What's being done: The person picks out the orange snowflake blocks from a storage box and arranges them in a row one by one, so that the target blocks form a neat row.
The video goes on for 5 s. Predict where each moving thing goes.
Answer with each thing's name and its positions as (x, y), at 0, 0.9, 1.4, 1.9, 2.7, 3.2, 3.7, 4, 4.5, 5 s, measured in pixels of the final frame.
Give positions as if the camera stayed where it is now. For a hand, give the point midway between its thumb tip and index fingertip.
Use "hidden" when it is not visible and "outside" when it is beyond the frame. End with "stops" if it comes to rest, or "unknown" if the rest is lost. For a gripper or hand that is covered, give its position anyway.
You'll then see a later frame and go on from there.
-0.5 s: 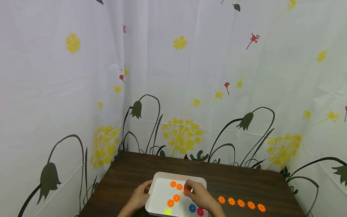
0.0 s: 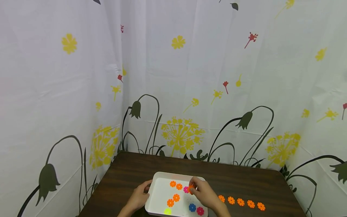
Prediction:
orange snowflake block: (191, 189) (206, 188) (213, 192) (218, 195) (223, 206) (223, 211) stops
right hand: (182, 187) (196, 185) (203, 188) (209, 191) (214, 201) (214, 207) (214, 207) (214, 207) (213, 203) (204, 189)

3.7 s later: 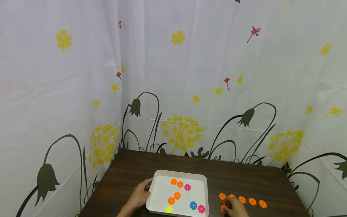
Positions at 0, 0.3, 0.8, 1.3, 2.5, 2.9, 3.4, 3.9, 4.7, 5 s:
right hand: (215, 205) (215, 205) (214, 201) (205, 187) (182, 181) (178, 182) (173, 184) (170, 189) (170, 195) (171, 196)

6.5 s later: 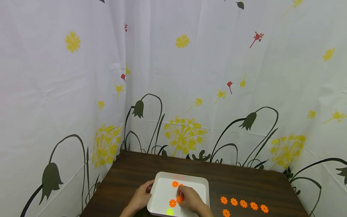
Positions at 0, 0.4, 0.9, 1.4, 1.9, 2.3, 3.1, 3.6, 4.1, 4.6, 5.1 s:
orange snowflake block: (180, 200) (182, 195) (186, 188) (192, 187) (199, 187) (203, 187) (213, 189) (220, 191) (227, 193) (234, 196) (239, 201)
right hand: (173, 198) (173, 195) (175, 188) (182, 186) (189, 187) (193, 186) (202, 187) (210, 189) (216, 191) (223, 194) (226, 199)

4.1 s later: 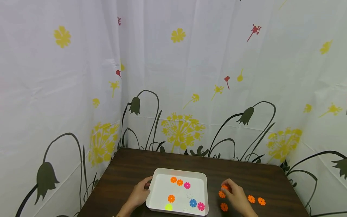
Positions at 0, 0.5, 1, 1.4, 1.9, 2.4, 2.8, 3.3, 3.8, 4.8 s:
orange snowflake block: (225, 187) (231, 191) (237, 196) (234, 204) (234, 205) (235, 206) stops
right hand: (214, 186) (221, 189) (224, 194) (222, 202) (222, 203) (222, 203) (223, 203) (217, 191) (203, 181) (194, 180)

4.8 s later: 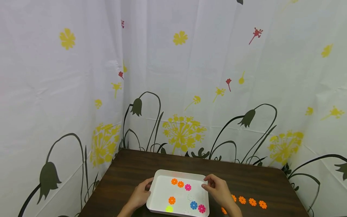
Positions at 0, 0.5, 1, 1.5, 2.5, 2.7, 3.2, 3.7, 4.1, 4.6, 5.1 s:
right hand: (195, 181) (189, 181) (182, 183) (174, 185) (166, 194) (165, 198) (167, 201) (167, 201) (168, 202) (167, 202) (168, 196)

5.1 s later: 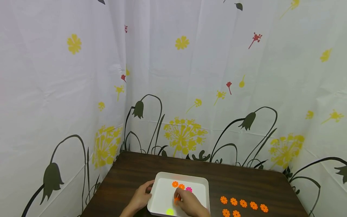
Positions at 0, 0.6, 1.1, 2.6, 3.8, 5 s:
orange snowflake block: (177, 200) (187, 196) (198, 194) (226, 195) (245, 203) (246, 214)
right hand: (169, 199) (178, 193) (188, 190) (216, 192) (234, 200) (236, 210)

